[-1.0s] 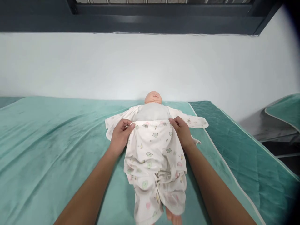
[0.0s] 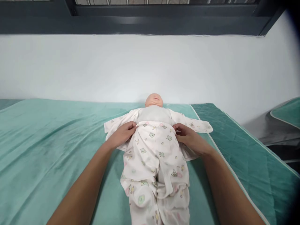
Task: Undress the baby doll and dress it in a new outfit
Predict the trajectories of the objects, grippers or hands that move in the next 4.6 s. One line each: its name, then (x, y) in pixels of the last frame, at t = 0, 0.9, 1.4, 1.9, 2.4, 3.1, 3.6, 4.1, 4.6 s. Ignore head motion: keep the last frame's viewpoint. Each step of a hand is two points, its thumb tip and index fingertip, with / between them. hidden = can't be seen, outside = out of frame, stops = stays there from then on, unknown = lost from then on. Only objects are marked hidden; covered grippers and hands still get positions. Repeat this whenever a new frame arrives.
white patterned baby pants: (156, 170) (157, 170) (156, 168) (159, 168) (158, 167) (157, 169) (157, 169) (157, 155) (158, 152)
left hand: (139, 127)/(135, 132) (142, 132)/(143, 131) (139, 129)/(142, 125) (138, 135)/(142, 125) (138, 131)/(141, 128) (143, 125)/(143, 124) (144, 121)/(140, 123) (148, 114)/(145, 117) (146, 110)/(142, 113)
right hand: (173, 136)/(173, 133) (169, 139)/(167, 128) (171, 133)/(167, 126) (173, 132)/(168, 124) (172, 128)/(170, 126) (169, 129)/(167, 125) (164, 126)/(169, 130) (163, 114)/(166, 120) (162, 112)/(163, 115)

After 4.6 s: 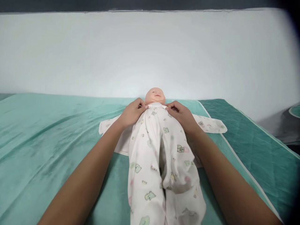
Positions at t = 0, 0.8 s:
right hand: (167, 109)/(168, 112) (169, 108)/(161, 106)

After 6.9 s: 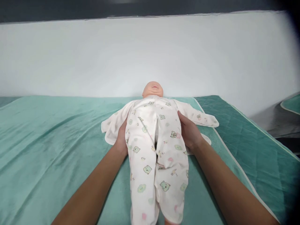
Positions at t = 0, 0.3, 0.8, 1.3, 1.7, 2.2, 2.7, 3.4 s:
white patterned baby pants: (157, 149) (156, 149) (158, 151) (156, 157) (153, 171) (158, 169) (161, 180) (159, 185)
baby doll: (155, 125) (154, 127) (156, 142) stops
left hand: (133, 116)/(142, 118) (133, 113)/(147, 117) (129, 157)/(127, 146) (138, 224)/(143, 210) outside outside outside/(174, 224) outside
right hand: (175, 113)/(165, 110) (174, 112)/(164, 111) (187, 158)/(187, 139) outside/(162, 218) outside outside/(184, 207) outside outside

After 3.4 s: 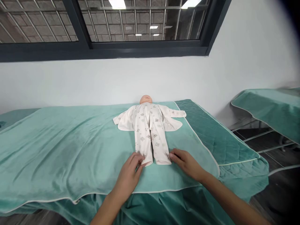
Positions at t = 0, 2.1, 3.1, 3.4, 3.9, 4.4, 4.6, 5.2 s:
white patterned baby shirt: (149, 117) (150, 118) (150, 122) stops
left hand: (143, 164)/(145, 161) (137, 139)/(138, 140) (127, 132)/(128, 130) (125, 133)/(124, 130) (125, 134)/(125, 131) (126, 133)/(125, 130) (127, 131)/(126, 130) (126, 119)/(124, 117)
right hand: (170, 155)/(173, 161) (159, 129)/(157, 131) (176, 124)/(180, 122) (178, 126)/(182, 128) (159, 127)/(158, 129) (156, 105)/(157, 111) (150, 105)/(154, 110) (151, 102)/(152, 106)

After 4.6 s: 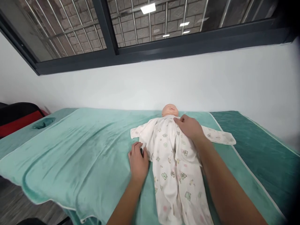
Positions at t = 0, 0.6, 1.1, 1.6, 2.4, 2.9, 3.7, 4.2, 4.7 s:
left hand: (144, 148)/(143, 145) (144, 134)/(142, 129) (169, 123)/(169, 125) (172, 111)/(171, 113) (176, 112)/(173, 113) (175, 113)/(171, 113) (174, 115)/(174, 113) (173, 116)/(173, 116) (171, 117)/(173, 114)
right hand: (177, 118)/(182, 124) (179, 114)/(179, 119) (179, 113)/(176, 115) (177, 113)/(175, 114) (176, 115)/(174, 115) (175, 116)/(175, 116) (177, 115)/(174, 114) (177, 115)/(176, 116) (177, 116)/(174, 117)

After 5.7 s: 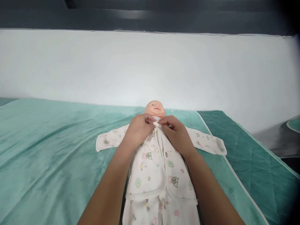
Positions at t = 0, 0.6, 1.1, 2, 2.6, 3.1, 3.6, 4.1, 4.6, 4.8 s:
left hand: (154, 126)/(155, 123) (158, 123)/(157, 124) (157, 122)/(157, 125) (157, 126)/(158, 125) (157, 123)/(161, 124) (157, 122)/(157, 127) (160, 122)/(157, 125) (156, 123)/(156, 121) (158, 122)/(158, 119) (157, 121)/(157, 118)

